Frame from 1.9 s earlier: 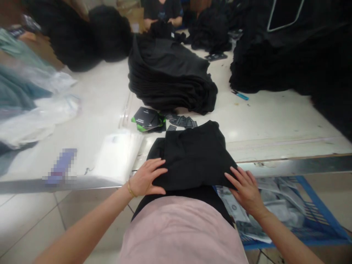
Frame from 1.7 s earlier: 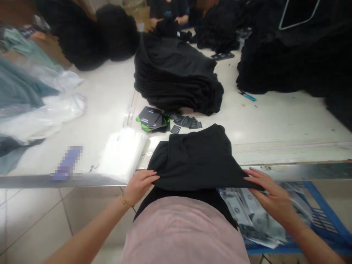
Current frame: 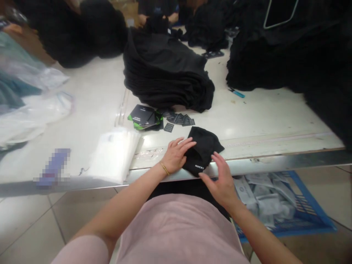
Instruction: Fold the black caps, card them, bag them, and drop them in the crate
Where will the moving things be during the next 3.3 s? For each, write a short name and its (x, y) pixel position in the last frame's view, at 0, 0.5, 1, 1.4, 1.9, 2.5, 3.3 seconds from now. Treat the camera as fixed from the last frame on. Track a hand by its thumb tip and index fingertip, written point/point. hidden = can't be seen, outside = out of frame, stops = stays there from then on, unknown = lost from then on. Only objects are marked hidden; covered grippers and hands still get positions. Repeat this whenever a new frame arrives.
black fabric cap: (201, 149) (200, 157) (182, 163) (187, 160) (190, 158) (190, 159) (198, 166)
black and green header card: (141, 114) (141, 114) (141, 114) (141, 114) (145, 117) (141, 119) (193, 153)
left hand: (186, 157)/(192, 144) (191, 151)/(183, 149) (185, 159)/(179, 151) (163, 131)/(149, 118) (142, 116)/(135, 114) (140, 116)/(136, 115) (169, 128)/(171, 125)
right hand: (201, 171)/(207, 157) (206, 160)/(205, 157) (201, 166)/(196, 166) (187, 158)/(186, 153) (190, 154)/(188, 152) (191, 154)/(189, 152) (199, 153)/(198, 151)

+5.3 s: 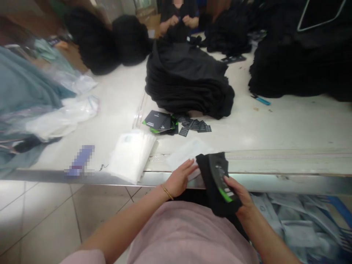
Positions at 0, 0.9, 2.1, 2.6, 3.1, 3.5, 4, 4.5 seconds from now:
black fabric cap: hidden hidden hidden hidden hidden hidden (194, 65) (217, 153)
frosted plastic zip bag: (184, 158) (196, 162) (196, 179) (210, 172) outside hidden hidden hidden
left hand: (186, 178)/(199, 168) (214, 188)/(215, 164) (217, 155)/(214, 157) (236, 150)/(235, 149) (192, 136)/(195, 130) (175, 79)/(171, 66) (161, 68)/(163, 69) (174, 167)/(174, 167)
right hand: (220, 175)/(213, 173) (202, 163)/(193, 159) (218, 159)/(219, 167) (222, 168)/(220, 162) outside (291, 178)/(276, 175) (229, 91)/(225, 89) (308, 170)/(301, 167)

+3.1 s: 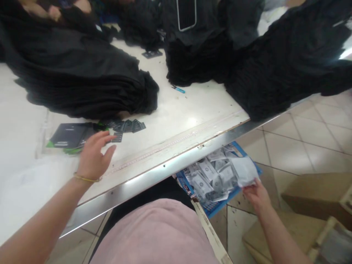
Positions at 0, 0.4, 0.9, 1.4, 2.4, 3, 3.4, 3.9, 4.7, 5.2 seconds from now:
black fabric cap: hidden hidden (86, 62) (139, 154) (145, 159) (158, 158) (161, 159) (157, 161) (138, 176) (146, 168)
left hand: (115, 145)/(116, 137) (55, 82)/(42, 64) (22, 68)/(31, 68) (93, 193)/(96, 191) (134, 153)/(140, 156) (143, 168)/(144, 151) (148, 148)/(150, 153) (142, 157)/(134, 153) (106, 153)/(88, 141) (66, 139)/(58, 138)
right hand: (249, 176)/(241, 179) (199, 149)/(194, 150) (142, 88)/(139, 87) (199, 143)/(197, 141) (136, 181)/(131, 177) (167, 175)/(171, 167) (172, 157)/(168, 159) (163, 167)/(163, 166) (137, 172)/(143, 162) (143, 161)/(147, 157)

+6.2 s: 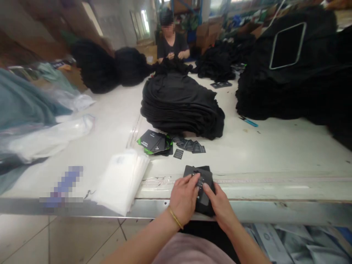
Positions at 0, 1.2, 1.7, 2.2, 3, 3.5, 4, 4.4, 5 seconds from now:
black fabric cap: (203, 201) hidden (190, 199) (205, 246) hidden hidden hidden hidden hidden
black and green header card: (199, 180) hidden (199, 196) (198, 223) hidden hidden hidden hidden hidden
small black label: (200, 187) hidden (201, 196) (201, 220) hidden hidden hidden hidden hidden
frosted plastic zip bag: (122, 180) (122, 180) (170, 187) (178, 181) (181, 199) (183, 214) (179, 209) (179, 194) outside
left hand: (195, 184)/(197, 172) (124, 165)/(127, 165) (191, 197)/(196, 189) (178, 205)/(186, 181) unknown

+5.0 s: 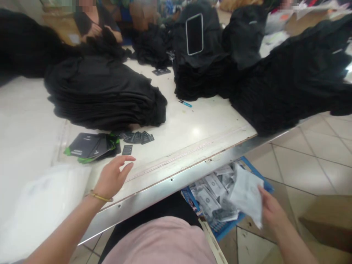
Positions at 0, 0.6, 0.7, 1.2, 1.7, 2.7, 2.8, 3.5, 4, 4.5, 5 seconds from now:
black fabric cap: hidden (109, 78) (109, 78) (109, 77) (150, 166) (151, 174) (151, 174) (165, 167) (167, 165) (168, 172) (142, 195)
left hand: (134, 162)/(136, 159) (68, 81)/(68, 80) (64, 80)/(67, 83) (70, 84)/(77, 85) (105, 204)/(113, 202) (103, 207)/(96, 207) (98, 209)/(87, 210) (146, 175)/(150, 181) (159, 172)/(166, 162) (163, 162)/(156, 160) (144, 187)/(139, 176)
right hand: (249, 187)/(247, 190) (180, 136)/(178, 136) (174, 129)/(172, 128) (154, 91)/(151, 91) (203, 160)/(201, 152) (148, 200)/(139, 188) (149, 200)/(140, 188) (172, 174)/(169, 171) (171, 192)/(168, 178) (173, 174)/(174, 172) (173, 179)/(167, 184)

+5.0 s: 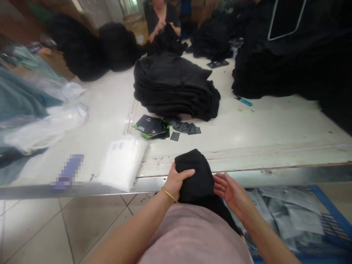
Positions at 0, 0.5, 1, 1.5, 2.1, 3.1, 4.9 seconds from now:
black and green header card: (146, 124) (150, 125) (144, 126) (184, 162) (201, 161) (196, 163) (196, 164)
small black label: (175, 136) (175, 136) (175, 136) (175, 136) (176, 136) (198, 165) (199, 167)
left hand: (196, 170)/(188, 160) (154, 129)/(142, 119) (140, 124)/(135, 124) (177, 156)/(173, 160) (174, 137)/(174, 130) (131, 152)/(132, 152) (133, 149)/(134, 153)
right hand: (221, 174)/(212, 177) (193, 166)/(194, 162) (194, 160)/(190, 162) (198, 157)/(190, 156) (207, 161)/(205, 157) (200, 167)/(200, 162) (201, 168)/(199, 162)

